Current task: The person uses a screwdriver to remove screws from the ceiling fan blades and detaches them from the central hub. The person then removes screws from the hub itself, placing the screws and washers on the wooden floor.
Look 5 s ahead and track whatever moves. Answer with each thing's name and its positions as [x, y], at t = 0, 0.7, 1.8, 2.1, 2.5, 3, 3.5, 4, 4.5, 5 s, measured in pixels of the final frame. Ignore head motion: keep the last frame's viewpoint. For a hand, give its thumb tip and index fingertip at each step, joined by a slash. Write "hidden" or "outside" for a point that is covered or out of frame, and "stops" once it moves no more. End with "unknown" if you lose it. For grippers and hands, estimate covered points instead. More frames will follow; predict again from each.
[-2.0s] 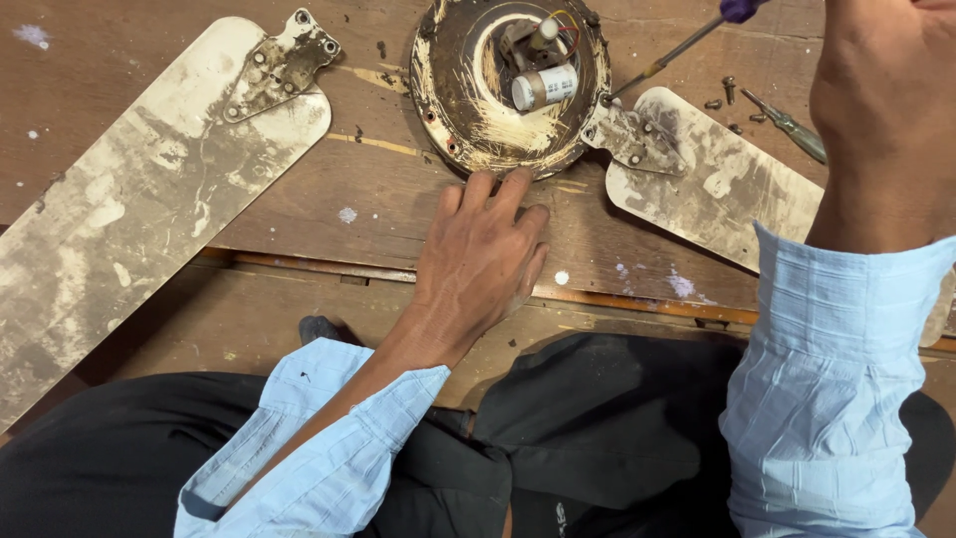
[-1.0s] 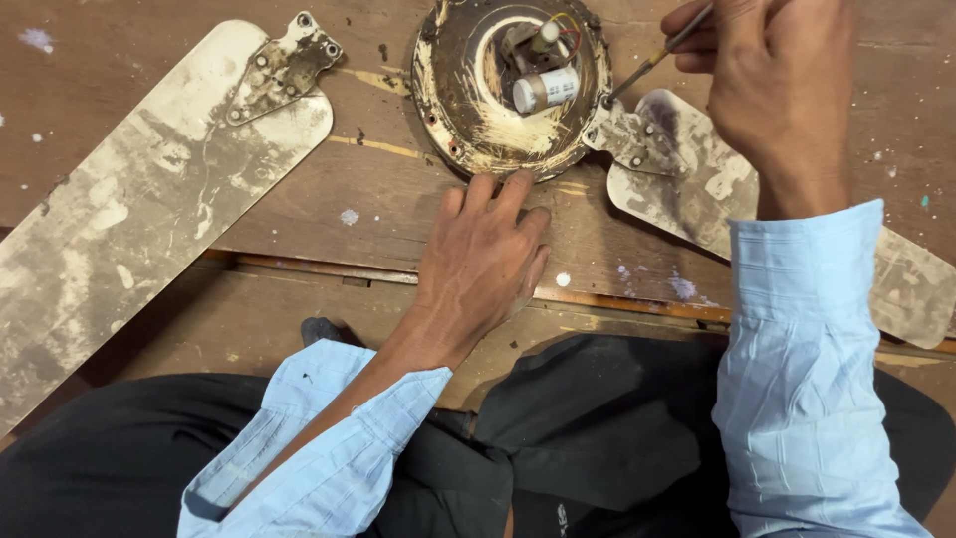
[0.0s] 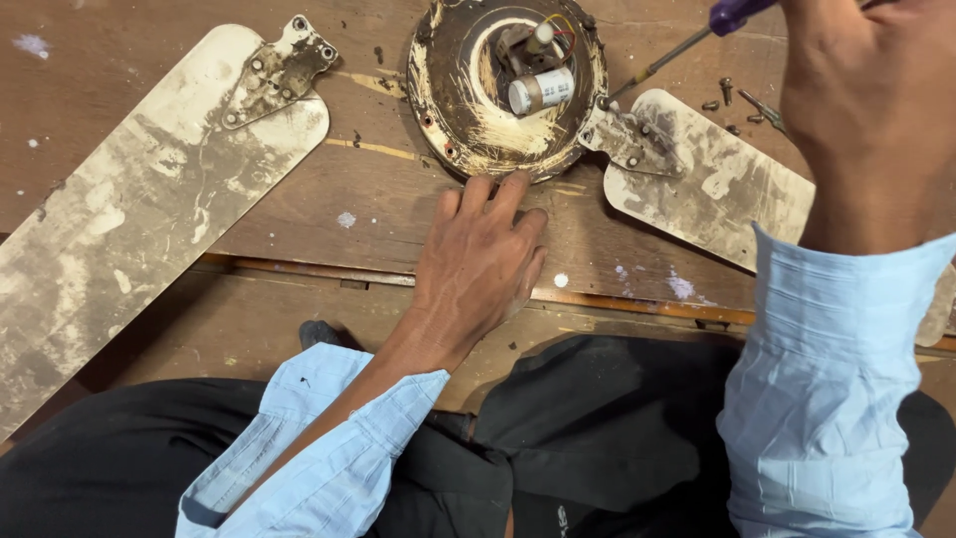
purple-handled screwdriver: [717, 25] [707, 71] [618, 96] [628, 95] [611, 98] [617, 104] [620, 100] [703, 73] [722, 66] [703, 181]
dirty cream fan blade: [759, 206] [759, 206] [759, 206] [759, 206] [759, 206] [759, 206] [759, 206] [759, 206] [759, 206] [758, 226]
small dark screw: [602, 103] [594, 126] [592, 98] hidden hidden hidden hidden hidden hidden [689, 100]
left hand: [539, 255]/[535, 219] [529, 271]/[529, 232] [535, 259]/[532, 214] [534, 259]/[531, 215] [537, 260]/[533, 213] [537, 260]/[534, 213] [539, 258]/[535, 210] [537, 256]/[534, 210] [536, 252]/[534, 212] [531, 261]/[530, 222]
right hand: [802, 8]/[778, 30] [735, 58]/outside [595, 102]/[608, 93] [612, 100]/[610, 77] [604, 102]/[599, 88] [604, 100]/[606, 90] [620, 99]/[603, 81] [688, 86]/[684, 67] [702, 78]/[703, 60] [634, 238]/[687, 111]

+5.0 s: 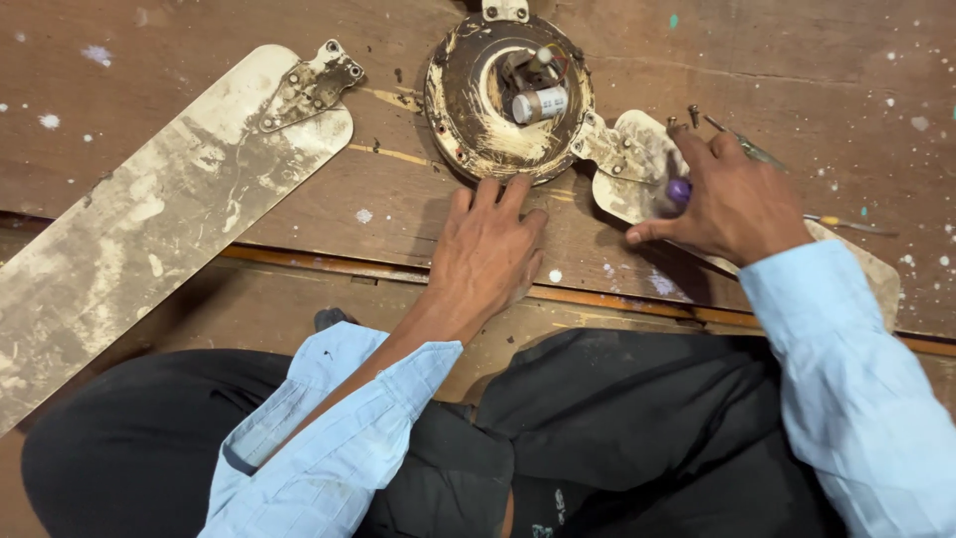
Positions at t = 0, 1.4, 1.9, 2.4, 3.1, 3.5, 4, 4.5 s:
purple-handled screwdriver: [687, 193] [676, 187] [654, 199] [305, 375] [603, 316] [710, 283] [851, 112] [823, 63]
dirty cream fan blade: [736, 224] [738, 219] [765, 199] [260, 44] [72, 227] [61, 188] [36, 109] [36, 109]
left hand: [532, 262]/[531, 227] [560, 227]/[545, 169] [516, 117]/[548, 160] outside outside outside outside [512, 152]/[476, 101]
right hand: [626, 244]/[671, 132] [631, 249]/[672, 114] [609, 288]/[584, 96] [199, 362]/outside [550, 280]/[569, 267] [658, 251]/[668, 243] [809, 99]/[799, 88] [838, 59]/[849, 45]

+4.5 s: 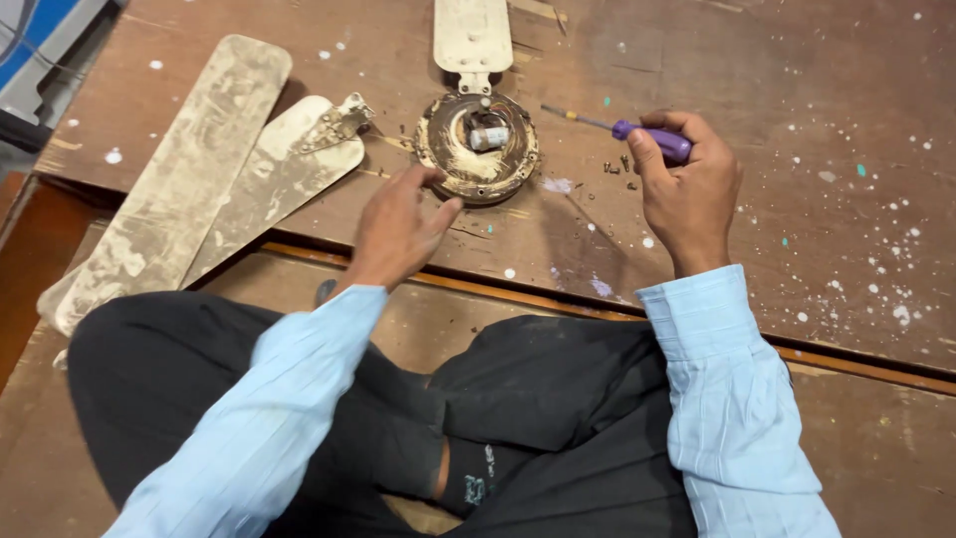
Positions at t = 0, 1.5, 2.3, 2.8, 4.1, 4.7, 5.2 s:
purple-handled screwdriver: [630, 133] [617, 138] [639, 136] [624, 141] [562, 105] [492, 100] [548, 91]
round fan hub with attached blade: [476, 145] [481, 169] [482, 220] [479, 217] [491, 211] [500, 203] [500, 204]
left hand: [453, 202]/[432, 173] [490, 141]/[484, 142] [491, 205]/[491, 185] [509, 229]/[463, 183] [512, 234]/[483, 178] [527, 216]/[501, 181] [528, 212]/[505, 180]
right hand: [634, 129]/[646, 123] [617, 138]/[630, 132] [642, 132]/[654, 130] [623, 137]/[639, 133] [585, 79]/[593, 79] [493, 104]/[488, 100] [548, 90]/[546, 106]

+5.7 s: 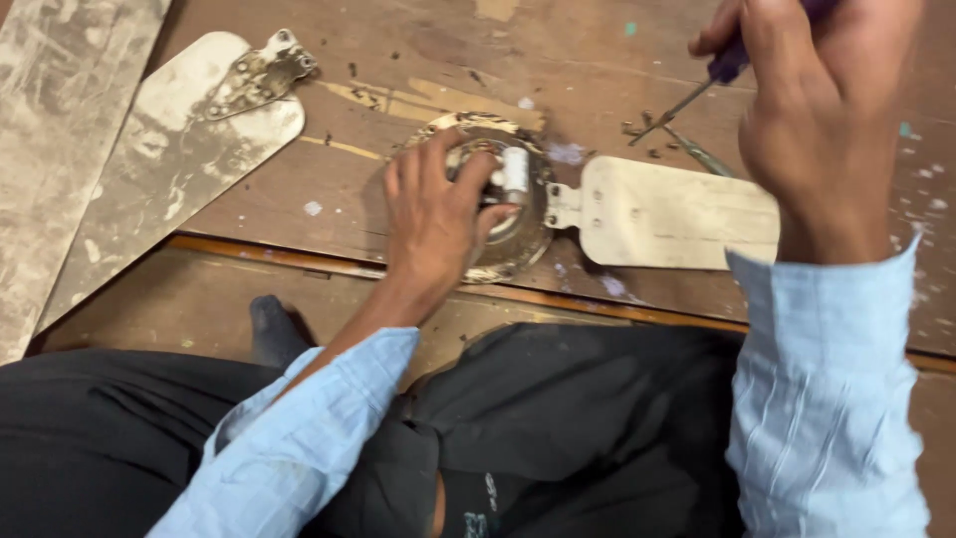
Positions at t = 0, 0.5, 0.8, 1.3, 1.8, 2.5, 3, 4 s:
purple-handled screwdriver: [723, 67] [779, 228] [777, 220] [748, 221] [683, 206] [697, 178] [691, 185] [680, 179]
round fan hub with attached blade: [475, 197] [496, 219] [504, 217] [508, 232] [495, 227] [500, 216] stops
left hand: [510, 214]/[490, 164] [536, 242]/[530, 163] [540, 247]/[526, 168] [519, 301]/[535, 229] [522, 291]/[515, 238] [529, 285]/[514, 255] [525, 287]/[511, 263] [527, 285]/[512, 263]
right hand: [772, 16]/[748, 43] [828, 165]/[868, 163] [810, 167]/[838, 165] [854, 169]/[802, 214] [798, 141]/[757, 189] [868, 145]/[784, 174] [842, 148]/[764, 173] [816, 153]/[744, 180]

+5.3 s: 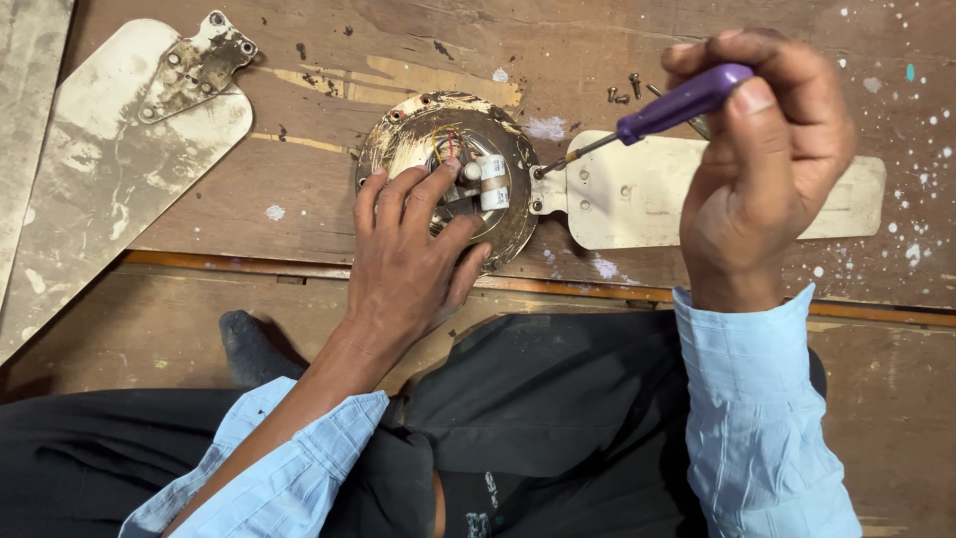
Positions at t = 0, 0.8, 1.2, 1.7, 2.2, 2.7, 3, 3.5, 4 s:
purple-handled screwdriver: [642, 123] [652, 117] [656, 117] [665, 127] [667, 121] [651, 119] [655, 107] [653, 111] [666, 119]
right hand: [750, 95]/[725, 66] [760, 78]/[778, 68] [738, 78]/[780, 78] [793, 92]/[770, 69] [773, 80]/[796, 39] [702, 94]/[737, 37] [720, 68]/[788, 40] [725, 81]/[779, 78] [749, 67]/[788, 66]

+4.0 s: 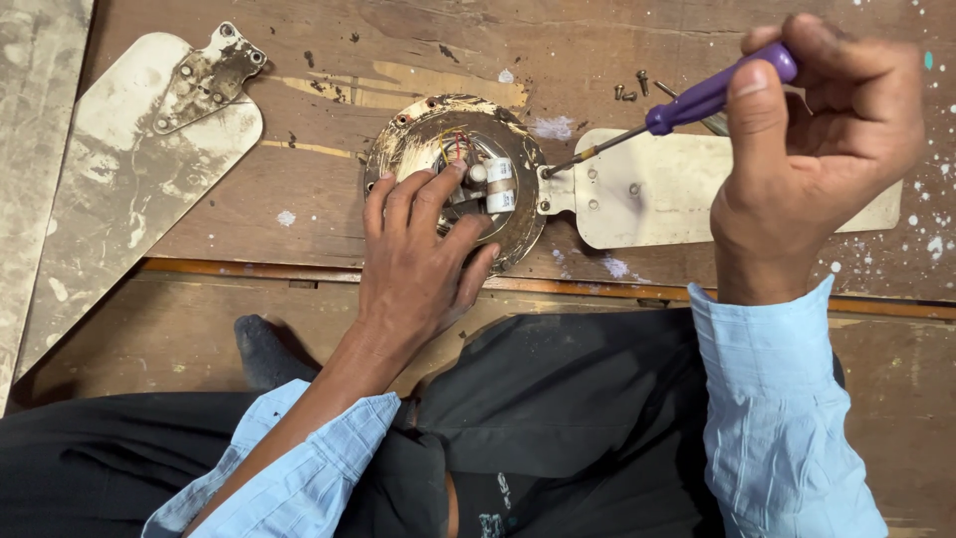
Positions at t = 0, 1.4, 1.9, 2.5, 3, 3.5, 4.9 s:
purple-handled screwdriver: [669, 117] [675, 114] [666, 101] [669, 110] [669, 131] [655, 135] [654, 130]
right hand: [752, 62]/[793, 60] [754, 79]/[773, 32] [726, 67]/[810, 22] [677, 78]/[728, 42] [656, 104]/[745, 78] [636, 110]/[719, 81] [699, 89]/[775, 70]

